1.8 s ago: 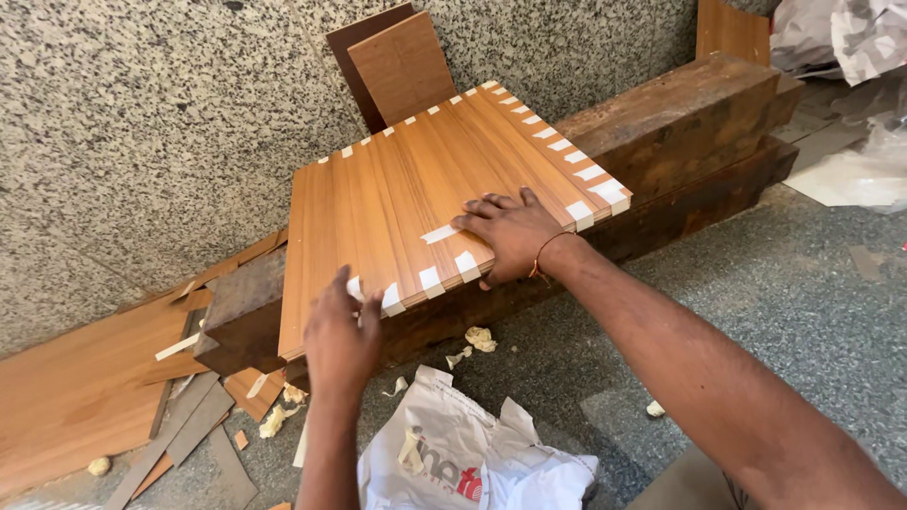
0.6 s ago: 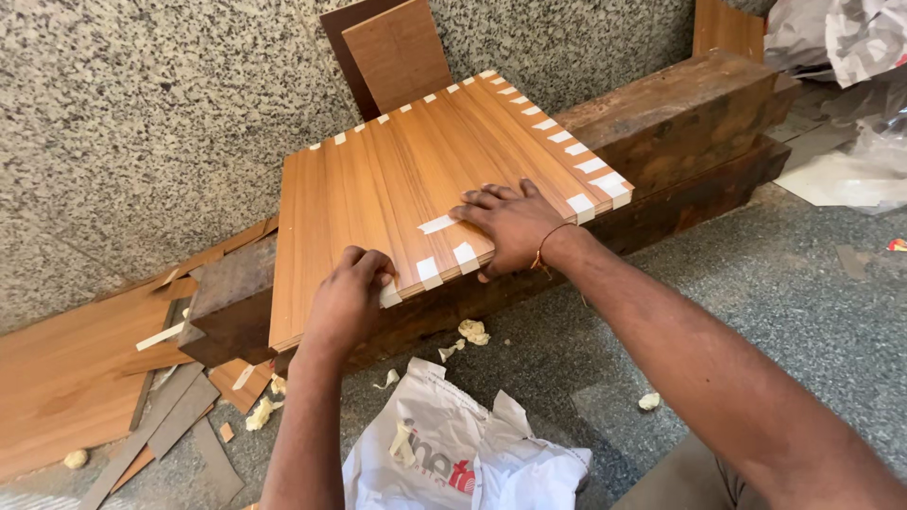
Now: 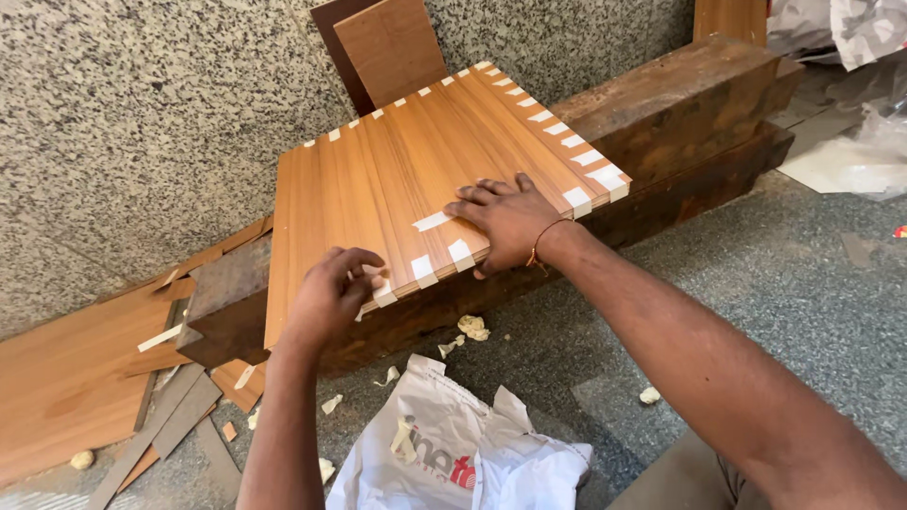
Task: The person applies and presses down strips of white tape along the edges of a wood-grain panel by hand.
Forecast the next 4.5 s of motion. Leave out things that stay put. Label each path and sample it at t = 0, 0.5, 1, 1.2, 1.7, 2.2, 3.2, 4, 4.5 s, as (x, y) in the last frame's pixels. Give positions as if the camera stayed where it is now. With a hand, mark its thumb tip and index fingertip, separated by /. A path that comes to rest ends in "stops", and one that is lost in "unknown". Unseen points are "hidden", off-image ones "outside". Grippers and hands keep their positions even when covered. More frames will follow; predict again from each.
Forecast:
white tape strip: (383, 293) (386, 296) (392, 307) (393, 378) hidden hidden hidden hidden hidden
white tape strip: (422, 269) (422, 269) (422, 269) (422, 269) (422, 269) (425, 275) (422, 275) (432, 293) hidden
left hand: (372, 281)/(374, 271) (367, 298)/(370, 285) (402, 338)/(397, 333) (417, 348)/(408, 341) (416, 294)/(401, 271) (421, 261)/(422, 258) (422, 253)/(419, 249) (438, 313)/(442, 309) (473, 344)/(472, 345)

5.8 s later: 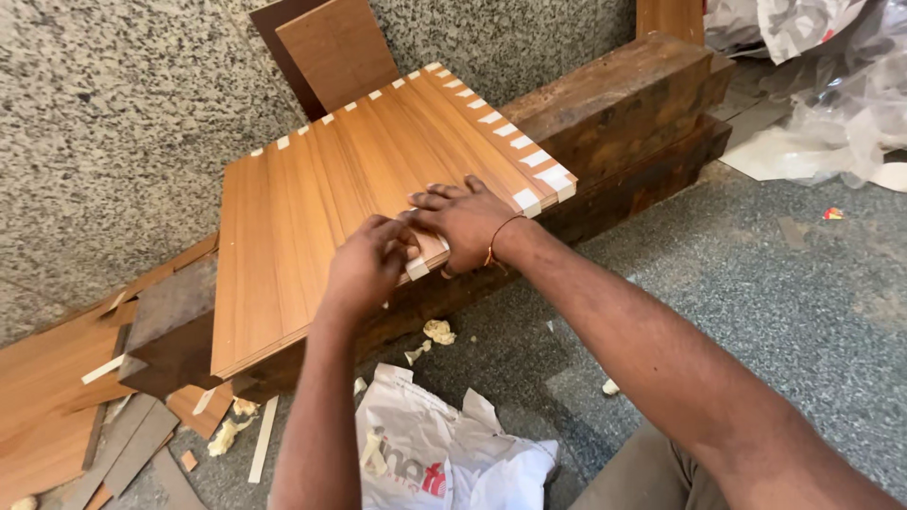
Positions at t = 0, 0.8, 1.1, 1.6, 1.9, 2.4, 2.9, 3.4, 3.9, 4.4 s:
white tape strip: (415, 266) (418, 290) (449, 373) hidden hidden hidden hidden hidden hidden hidden
white tape strip: hidden (447, 237) (447, 237) (447, 237) (456, 240) (455, 241) (454, 240) (455, 241) (469, 269) (452, 268)
left hand: (406, 251)/(410, 231) (431, 332)/(434, 316) (427, 335)/(430, 335) (428, 236)/(428, 220) (449, 227)/(449, 217) (445, 225)/(444, 224) (441, 232)/(440, 217) (444, 225)/(442, 225) (464, 314)/(477, 290) (451, 307)/(457, 288)
right hand: (448, 277)/(406, 213) (455, 278)/(406, 213) (458, 279)/(409, 210) (505, 226)/(460, 182) (513, 222)/(465, 180) (510, 228)/(462, 182) (510, 230)/(462, 181) (513, 226)/(462, 181) (514, 228)/(463, 181) (535, 221)/(475, 178)

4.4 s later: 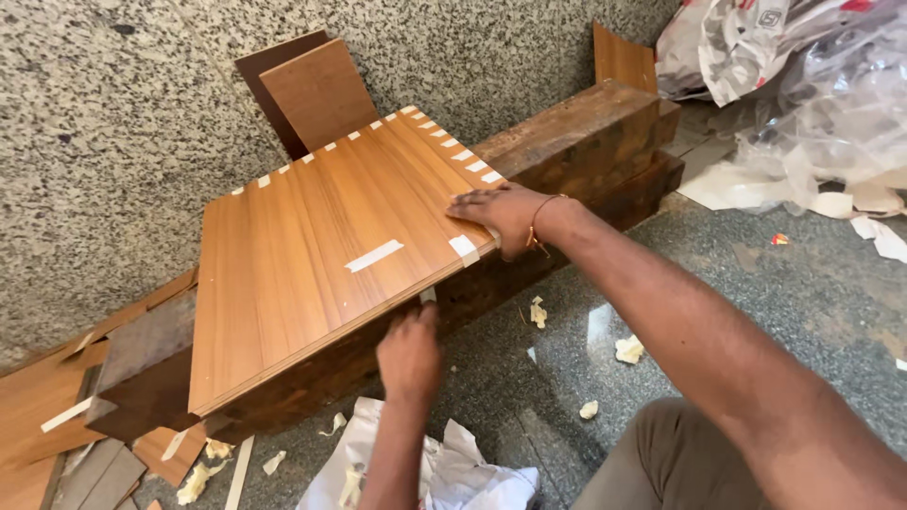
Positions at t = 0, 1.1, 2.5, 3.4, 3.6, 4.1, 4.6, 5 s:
white tape strip: (428, 296) (469, 359) hidden hidden hidden hidden hidden hidden
white tape strip: (463, 248) (463, 248) (469, 250) (478, 259) (474, 274) (485, 366) hidden hidden
left hand: (427, 334)/(433, 315) (443, 310)/(438, 293) (455, 245)/(454, 243) (470, 280)/(470, 267) (478, 310)/(478, 295) (479, 365)/(475, 367) (364, 391)/(352, 371) (316, 405)/(315, 382)
right hand: (506, 250)/(448, 210) (500, 248)/(452, 207) (506, 243)/(456, 208) (497, 250)/(455, 208) (500, 247)/(455, 207) (506, 239)/(456, 203) (502, 242)/(452, 204) (531, 182)/(526, 172)

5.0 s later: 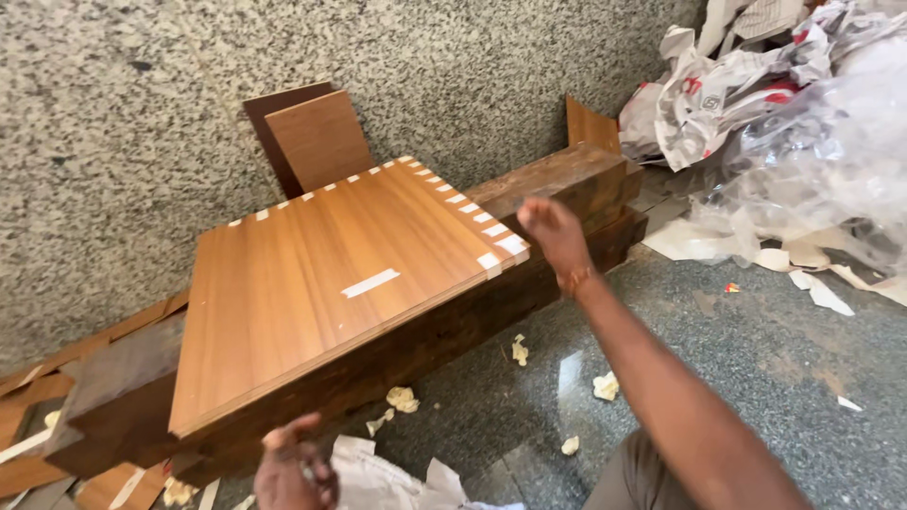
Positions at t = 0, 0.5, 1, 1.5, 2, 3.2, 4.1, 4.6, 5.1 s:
wood-grain panel: (340, 272) (352, 256) (348, 245) (349, 257) (348, 257) (351, 251) (352, 257) (346, 257) (326, 259)
white tape strip: (489, 264) (489, 264) (489, 264) (379, 355) (382, 360) (373, 371) (352, 360) (341, 354) hidden
left hand: (308, 431)/(307, 408) (352, 435)/(334, 417) (360, 438)/(323, 422) (357, 350)/(358, 343) (363, 343)/(365, 344) (359, 355)/(364, 351) (415, 429)/(410, 422) (320, 338)/(321, 316) (357, 304)/(360, 277)
right hand: (519, 218)/(514, 209) (527, 233)/(508, 241) (435, 327)/(432, 321) (420, 349)/(419, 342) (433, 307)/(449, 295) (385, 276)/(400, 241) (384, 281)/(398, 248) (387, 281)/(399, 274) (380, 312)/(387, 303)

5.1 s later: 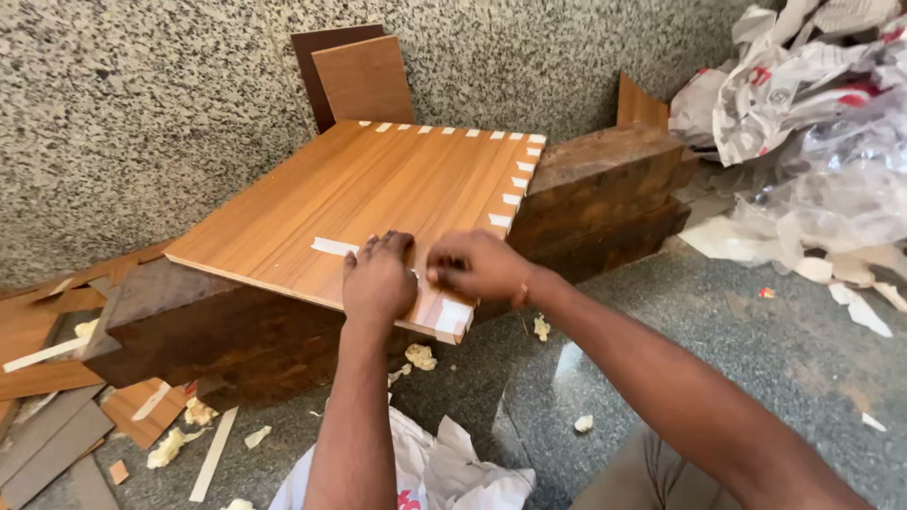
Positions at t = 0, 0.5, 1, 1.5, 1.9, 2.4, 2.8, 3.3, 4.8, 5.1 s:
wood-grain panel: (383, 213) (376, 212) (374, 210) (379, 210) (378, 211) (379, 210) (373, 211) (378, 208) (415, 204) (413, 204)
white tape strip: (458, 310) (455, 314) (458, 310) (457, 320) (465, 312) (447, 351) hidden hidden hidden hidden
left hand: (402, 264)/(406, 238) (397, 262)/(405, 237) (397, 264)/(405, 238) (398, 264)/(405, 238) (397, 262)/(404, 239) (400, 264)/(408, 242) (398, 256)/(404, 237) (394, 256)/(403, 232) (453, 316)/(466, 311) (456, 318)/(471, 309)
right hand: (432, 274)/(437, 266) (439, 302)/(441, 294) (455, 294)/(447, 289) (449, 303)/(450, 296) (473, 300)/(478, 304) (472, 384)/(470, 380) (462, 372)/(466, 372) (441, 241)/(449, 232) stops

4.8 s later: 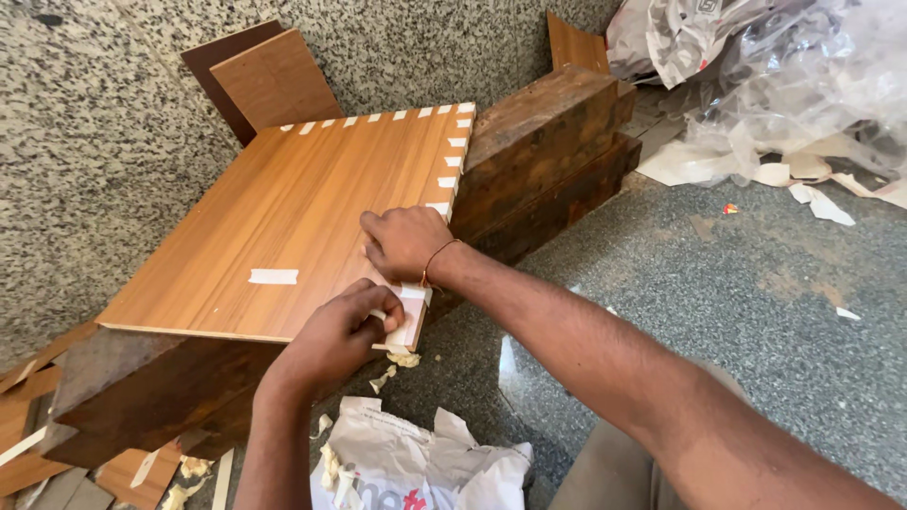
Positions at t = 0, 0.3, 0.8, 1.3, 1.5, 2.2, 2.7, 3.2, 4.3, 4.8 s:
wood-grain panel: (319, 215) (319, 216) (322, 212) (321, 212) (325, 213) (323, 212) (320, 222) (321, 222) (333, 199) (340, 228)
white tape strip: (398, 336) (397, 334) (400, 332) (398, 333) (397, 330) (401, 353) (402, 362) (403, 446) hidden hidden
left hand: (386, 326)/(399, 317) (390, 326)/(403, 314) (382, 322)/(397, 308) (387, 321)/(395, 314) (381, 319)/(393, 304) (372, 391)/(388, 371) (414, 355)/(411, 335) (381, 425)/(382, 421) (358, 309)/(368, 316) (213, 384)/(224, 388)
right hand: (369, 245)/(378, 228) (369, 246)/(378, 229) (369, 247)/(378, 229) (370, 246)/(381, 230) (370, 247)/(381, 230) (371, 242)/(383, 229) (371, 248)/(384, 236) (371, 238)/(384, 233) (446, 216)/(416, 187) (377, 300)/(378, 294)

